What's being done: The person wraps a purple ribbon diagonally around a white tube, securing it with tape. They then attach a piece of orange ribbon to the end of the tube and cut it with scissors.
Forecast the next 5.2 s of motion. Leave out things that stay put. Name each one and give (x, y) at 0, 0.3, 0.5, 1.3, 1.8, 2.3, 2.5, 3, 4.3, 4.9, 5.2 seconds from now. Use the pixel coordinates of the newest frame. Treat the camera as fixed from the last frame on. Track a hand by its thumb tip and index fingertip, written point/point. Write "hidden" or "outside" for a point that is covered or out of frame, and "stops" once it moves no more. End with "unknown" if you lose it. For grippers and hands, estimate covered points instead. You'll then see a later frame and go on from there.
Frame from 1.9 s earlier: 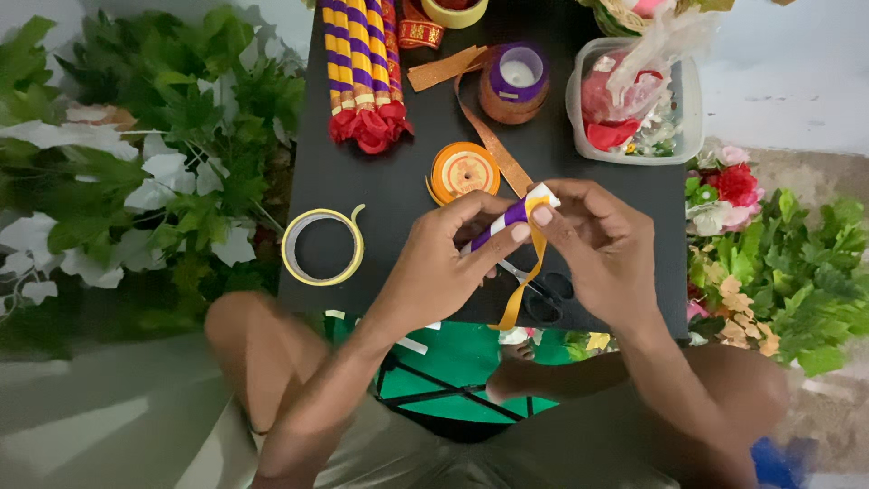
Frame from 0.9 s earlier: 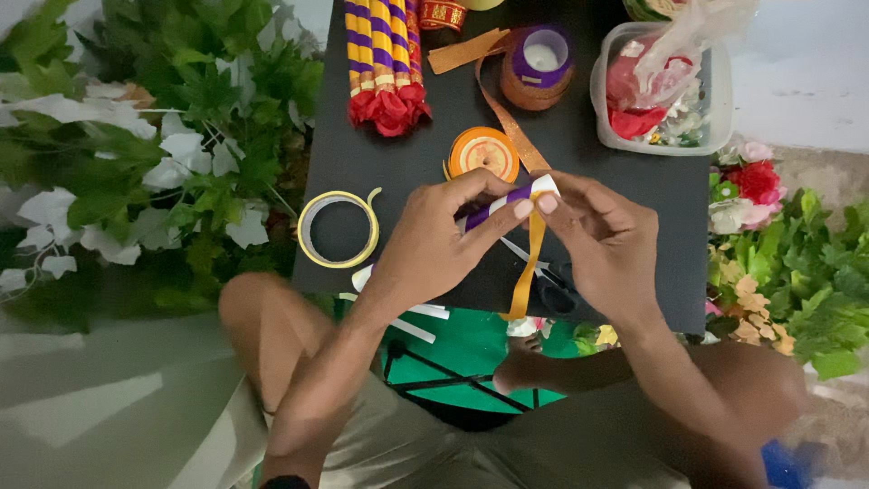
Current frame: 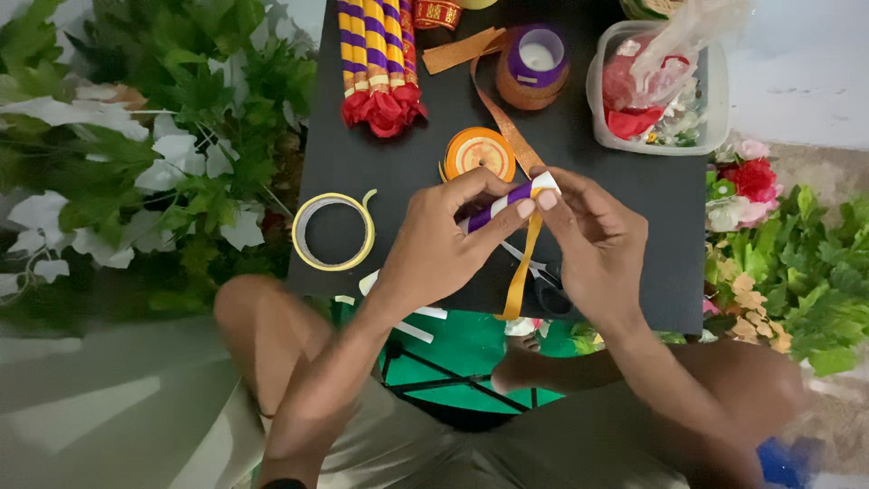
white tube wrapped in purple ribbon: (472, 224) (467, 222) (446, 212) (372, 220) (379, 220) (374, 230) (379, 237) (416, 250) (435, 243) stops
yellow-orange ribbon strip: (525, 261) (521, 261) (507, 254) (429, 255) (436, 257) (435, 264) (445, 263) (482, 277) (497, 272) (502, 266) (501, 266)
small piece of tape: hidden hidden hidden hidden hidden hidden (414, 363) (538, 229) (531, 215) stops
left hand: (527, 208)/(521, 207) (524, 208)/(518, 211) (498, 196)/(493, 202) (427, 196)/(422, 211) (436, 202)/(430, 216) (442, 211)/(430, 221) (455, 220)/(443, 222) (500, 242)/(484, 240) (516, 232)/(495, 241) (525, 224)/(488, 226) (521, 221)/(487, 224)
right hand: (544, 192)/(537, 169) (542, 192)/(535, 169) (545, 205)/(559, 171) (361, 304)/(360, 307) (368, 302)/(359, 305) (352, 341)/(361, 350) (419, 371)/(427, 364) (552, 227)/(552, 232) (530, 226)/(545, 224) (534, 214)/(534, 207) (531, 214)/(524, 195)

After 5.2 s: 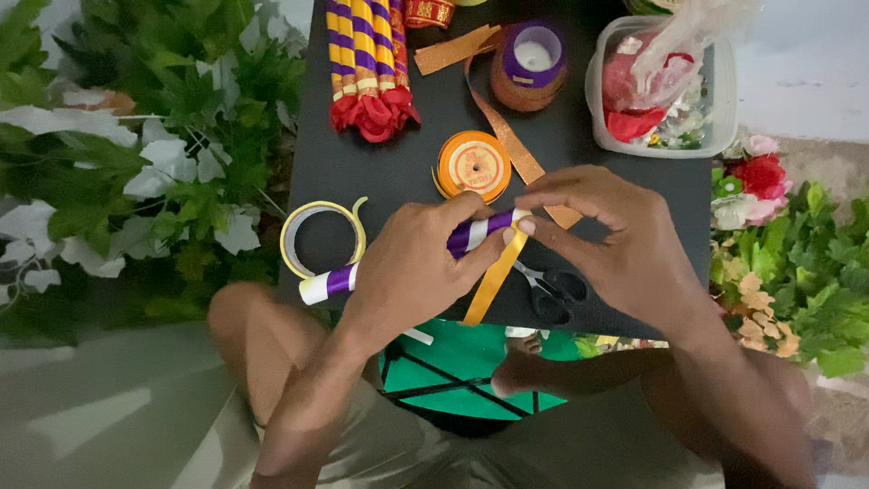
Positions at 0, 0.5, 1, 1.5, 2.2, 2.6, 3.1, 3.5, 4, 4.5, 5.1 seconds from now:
white tube wrapped in purple ribbon: (424, 251) (424, 251) (432, 256) (430, 248) (441, 262) (442, 262) (440, 247) (456, 233) (490, 170) (577, 112) (581, 100)
yellow-orange ribbon strip: (494, 278) (498, 274) (512, 268) (502, 269) (530, 253) (539, 246) (509, 272) (520, 210) (521, 209) (601, 201) (595, 209)
left hand: (514, 233)/(480, 235) (511, 231)/(480, 231) (521, 234)/(488, 237) (513, 224)/(485, 224) (534, 237)/(504, 235) (539, 237)/(512, 223) (517, 222)/(495, 220) (469, 154)/(487, 178) (419, 123)/(465, 119) (392, 181)/(356, 138) (366, 259)/(322, 191)
right hand: (524, 225)/(518, 205) (552, 192)/(541, 186) (539, 202)/(530, 206) (536, 205)/(527, 207) (544, 202)/(539, 214) (559, 196)/(564, 214) (530, 214)/(530, 216) (461, 276)/(477, 243) (503, 244)/(505, 248) (570, 156)/(592, 184) (566, 165)/(608, 161)

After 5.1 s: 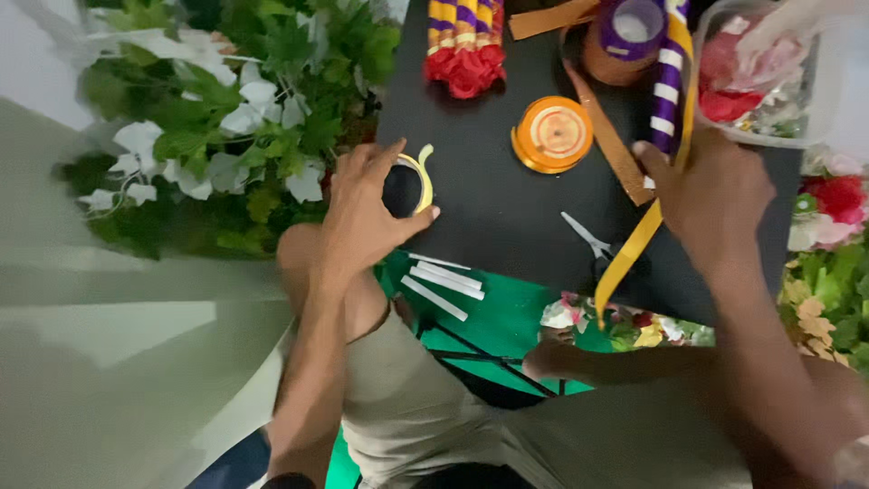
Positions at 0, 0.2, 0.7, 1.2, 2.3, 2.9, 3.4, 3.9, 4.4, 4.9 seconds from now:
white tube wrapped in purple ribbon: (668, 84) (666, 96) (664, 119) stops
roll of yellow tape: (402, 189) (386, 252) (372, 302) (367, 301) (376, 298) (376, 300) (378, 304) stops
black-handled scissors: (602, 249) (602, 249) (602, 249) (602, 249) (602, 249) (602, 249) (602, 249) (602, 249) (603, 268) (480, 295)
left hand: (435, 212)/(404, 142) (409, 259)/(395, 208) (389, 302)/(392, 260) (394, 307)/(396, 265) (399, 305)/(396, 267) (390, 297)/(400, 274) (381, 295)/(397, 266) (378, 291)/(397, 265) (388, 296)/(399, 265) (400, 296)/(407, 261)
right hand: (642, 148)/(686, 150) (643, 157)/(678, 148) (421, 239)/(429, 232) (393, 244)/(405, 243) (403, 238)/(417, 239) (550, 288)/(596, 287) (597, 319)/(598, 296) (677, 314)/(692, 306) (619, 290)/(634, 273) (511, 316)/(511, 310)

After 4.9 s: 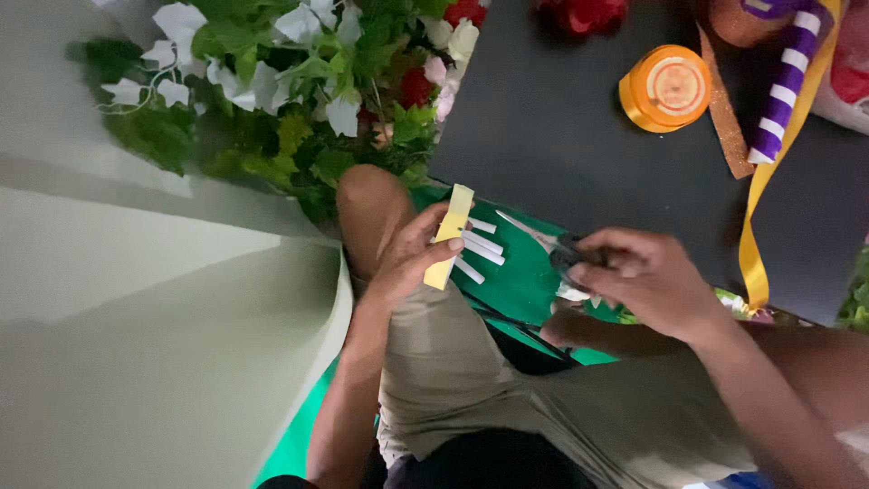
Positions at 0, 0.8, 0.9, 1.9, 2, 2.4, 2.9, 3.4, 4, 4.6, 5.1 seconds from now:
roll of yellow tape: (447, 246) (445, 248) (445, 247) (440, 248) (439, 247) (440, 246) (440, 247) (439, 248) (439, 249) (451, 253) (471, 251)
black-handled scissors: (558, 249) (519, 223) (520, 222) (513, 219) (513, 218) (512, 218) (512, 218) (509, 220) (509, 218) (533, 170) (505, 171)
left hand: (460, 242)/(466, 207) (461, 246)/(467, 209) (460, 244)/(466, 211) (458, 242)/(466, 208) (457, 240)/(466, 207) (457, 240)/(466, 206) (455, 239)/(465, 205) (457, 241)/(466, 207) (456, 241)/(466, 207) (467, 255)/(475, 219) (489, 251)/(491, 220)
right hand: (582, 274)/(580, 268) (510, 233)/(552, 255) (511, 236)/(543, 257) (523, 215)/(541, 241) (528, 217)/(546, 241) (528, 224)/(549, 244) (526, 230)/(548, 245) (529, 230)/(543, 249) (514, 227)/(544, 238) (539, 199)/(548, 193) (510, 193)/(522, 176)

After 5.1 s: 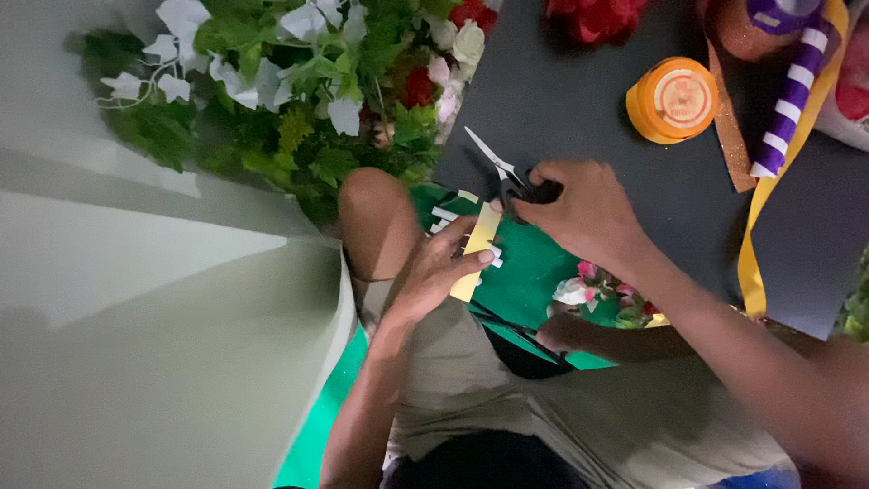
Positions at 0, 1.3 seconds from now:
black-handled scissors: (511, 177) (556, 238)
right hand: (515, 199)/(526, 182) (555, 259)/(575, 267)

